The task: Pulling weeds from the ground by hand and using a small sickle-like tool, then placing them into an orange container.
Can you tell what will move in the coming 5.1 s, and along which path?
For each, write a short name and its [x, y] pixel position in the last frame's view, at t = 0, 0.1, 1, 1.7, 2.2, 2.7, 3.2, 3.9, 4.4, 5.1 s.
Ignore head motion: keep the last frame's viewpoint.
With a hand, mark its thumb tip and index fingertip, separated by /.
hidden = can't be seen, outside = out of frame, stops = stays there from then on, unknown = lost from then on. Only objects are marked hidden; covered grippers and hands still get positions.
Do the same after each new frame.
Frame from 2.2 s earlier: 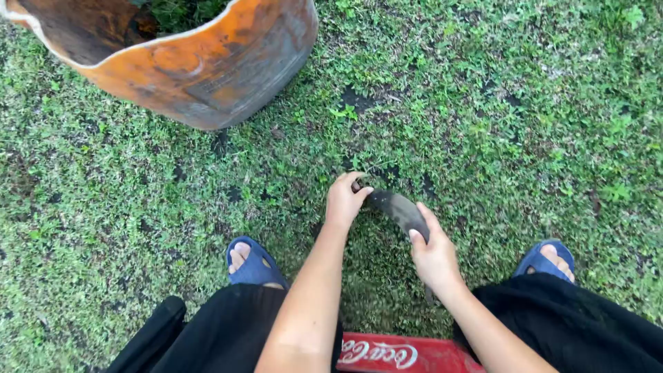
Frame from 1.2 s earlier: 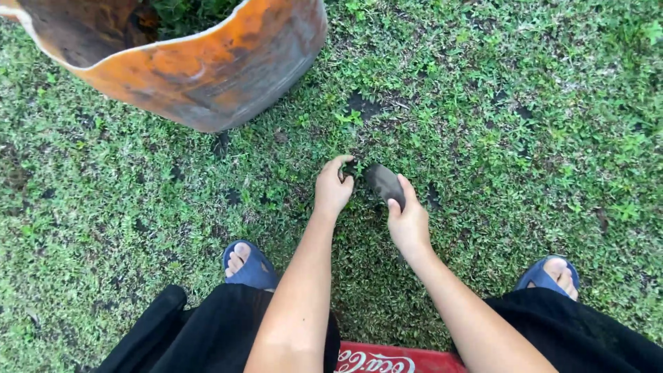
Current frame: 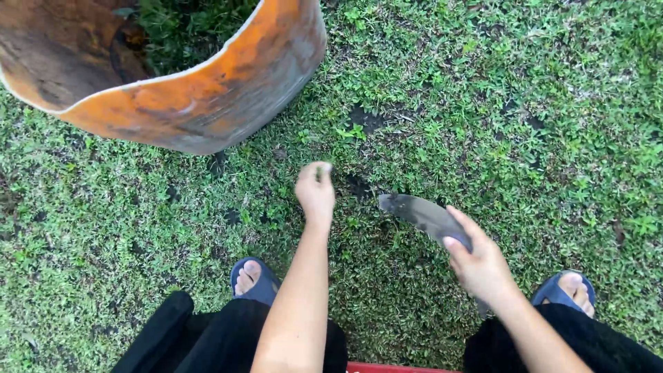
small curved metal sickle: [435, 220] [433, 215] [410, 168] [441, 174] [423, 175] [452, 187] [480, 203] [445, 168] [501, 184] [496, 186]
handful of green weeds: [319, 173] [310, 167] [325, 148] [320, 127] [357, 134] [345, 130] [409, 144] [379, 119] [393, 136] [425, 128]
left hand: [333, 166]/[333, 164] [315, 160]/[319, 158] [331, 146]/[331, 144] [328, 126]/[323, 123] [351, 125]/[349, 121] [354, 125]/[347, 137] [415, 152]/[417, 131] [393, 116]/[390, 118] [398, 137]/[396, 134] [428, 134]/[415, 131]
right hand: [444, 239]/[450, 207] [440, 236]/[445, 205] [415, 189]/[424, 156] [446, 196]/[458, 164] [426, 190]/[441, 166] [454, 206]/[467, 182] [482, 226]/[497, 199] [442, 181]/[461, 156] [501, 208]/[515, 175] [497, 208]/[509, 177]

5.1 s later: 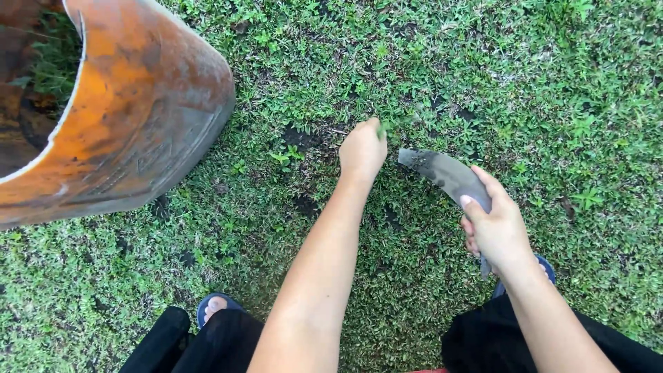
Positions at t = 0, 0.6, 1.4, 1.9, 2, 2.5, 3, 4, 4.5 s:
small curved metal sickle: [457, 179] [419, 188] [449, 195] [464, 195] [465, 199] [467, 196] [459, 198] [448, 232] [427, 241]
handful of green weeds: [382, 130] [370, 155] [360, 163] [382, 182] [383, 183] [377, 183] [373, 176] [350, 233] [343, 224]
left hand: [386, 135]/[374, 135] [371, 165]/[375, 151] [369, 171]/[359, 166] [381, 188]/[382, 173] [374, 180]/[382, 175] [365, 189]/[371, 176] [371, 172]/[379, 167] [348, 234]/[357, 226] [351, 223]/[349, 221]
right hand: [460, 202]/[469, 168] [422, 209]/[434, 182] [455, 221]/[460, 184] [475, 215]/[477, 183] [476, 219]/[479, 186] [479, 217]/[479, 186] [469, 218]/[470, 187] [456, 249]/[448, 216] [436, 264]/[436, 228]

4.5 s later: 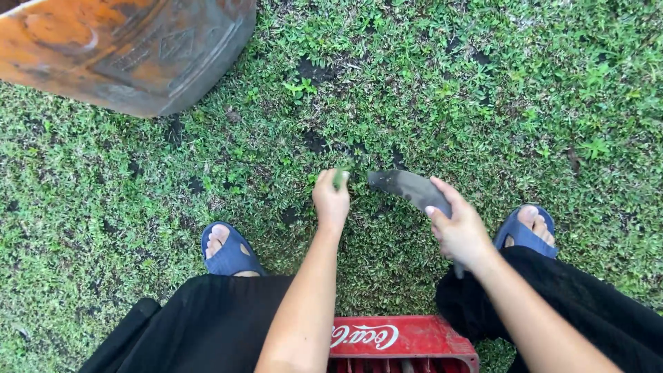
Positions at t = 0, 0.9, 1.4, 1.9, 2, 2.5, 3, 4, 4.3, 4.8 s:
small curved metal sickle: [421, 192] [436, 189] [442, 187] [442, 184] [441, 184] [438, 183] [438, 187] [388, 163] [416, 170] [433, 202]
handful of green weeds: [339, 178] [336, 160] [343, 160] [353, 145] [352, 141] [345, 151] [344, 145] [333, 149] [329, 175] [361, 209]
left hand: [347, 178]/[344, 177] [349, 160]/[346, 158] [346, 166]/[344, 162] [361, 146]/[357, 136] [357, 145]/[353, 142] [346, 154]/[349, 143] [353, 143]/[346, 139] [329, 154]/[327, 147] [340, 171]/[334, 165] [357, 214]/[362, 207]
right hand: [427, 213]/[430, 181] [441, 212]/[449, 180] [446, 209]/[454, 179] [448, 209]/[454, 177] [448, 208]/[455, 177] [445, 207]/[452, 175] [444, 210]/[451, 177] [394, 184]/[397, 151] [424, 191]/[424, 156] [442, 222]/[442, 189]

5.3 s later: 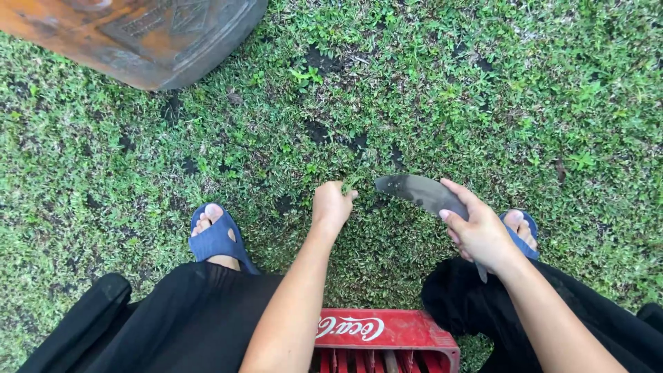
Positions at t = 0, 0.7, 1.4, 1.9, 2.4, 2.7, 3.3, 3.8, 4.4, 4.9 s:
small curved metal sickle: [431, 195] [417, 203] [391, 196] [370, 195] [368, 196] [363, 193] [359, 198] [362, 178] [312, 177] [349, 171]
handful of green weeds: [348, 186] [356, 199] [269, 175] [297, 187] [311, 210] [294, 193] [309, 178] [259, 189] [270, 186] [280, 176]
left hand: [353, 191]/[345, 191] [351, 204]/[357, 189] [279, 172]/[277, 167] [306, 185]/[297, 181] [324, 213]/[306, 202] [299, 189]/[293, 196] [319, 183]/[313, 169] [274, 179]/[276, 181] [281, 187]/[269, 177] [282, 177]/[275, 170]
right hand: [441, 216]/[442, 181] [426, 225]/[426, 190] [398, 216]/[400, 182] [378, 214]/[380, 182] [375, 214]/[375, 182] [370, 211]/[373, 180] [364, 218]/[370, 188] [368, 199]/[376, 166] [317, 194]/[325, 162] [354, 194]/[364, 160]

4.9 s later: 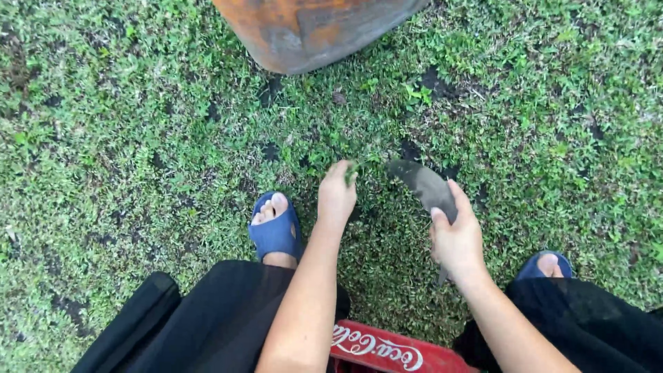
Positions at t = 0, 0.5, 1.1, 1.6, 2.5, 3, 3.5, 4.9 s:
small curved metal sickle: [431, 189] [404, 188] [438, 181] [383, 168] [368, 141] [413, 160] [414, 156] [433, 137]
handful of green weeds: [351, 172] [344, 163] [368, 159] [326, 157] [317, 142] [302, 142] [345, 133] [347, 105]
left hand: [353, 174]/[347, 165] [349, 164]/[343, 163] [365, 166]/[367, 157] [337, 155]/[331, 147] [317, 142]/[314, 132] [313, 139]/[310, 134] [339, 141]/[346, 127] [357, 104]/[348, 100]
right hand: [432, 213]/[449, 182] [401, 206]/[420, 181] [437, 203]/[457, 171] [389, 188]/[401, 155] [368, 159]/[388, 130] [414, 183]/[427, 147] [416, 179]/[428, 145] [431, 151]/[446, 126]

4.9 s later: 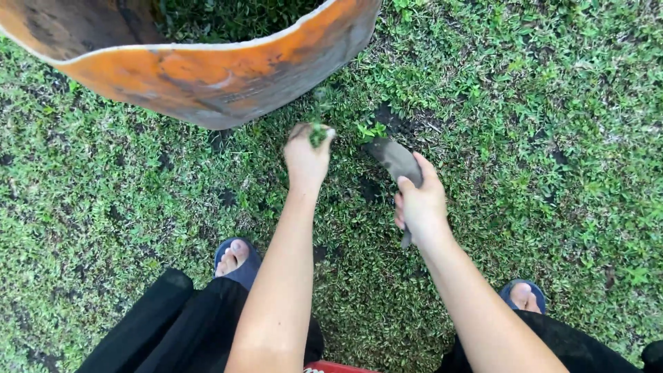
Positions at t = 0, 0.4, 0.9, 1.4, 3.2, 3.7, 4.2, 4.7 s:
small curved metal sickle: [402, 165] [427, 171] [450, 167] [452, 165] [481, 156] [553, 67] [402, 54] [343, 194]
handful of green weeds: [318, 134] [357, 128] [338, 129] [374, 130] [378, 106] hidden hidden hidden
left hand: [328, 133]/[319, 129] [359, 141]/[356, 127] [347, 133]/[348, 125] [375, 139]/[369, 125] [388, 109]/[380, 98] outside unknown
right hand: [400, 180]/[414, 152] [429, 195]/[445, 162] [455, 193]/[471, 160] [454, 186]/[468, 155] [481, 182]/[503, 149] [551, 120]/[597, 56] [408, 87]/[429, 35] [347, 209]/[354, 175]

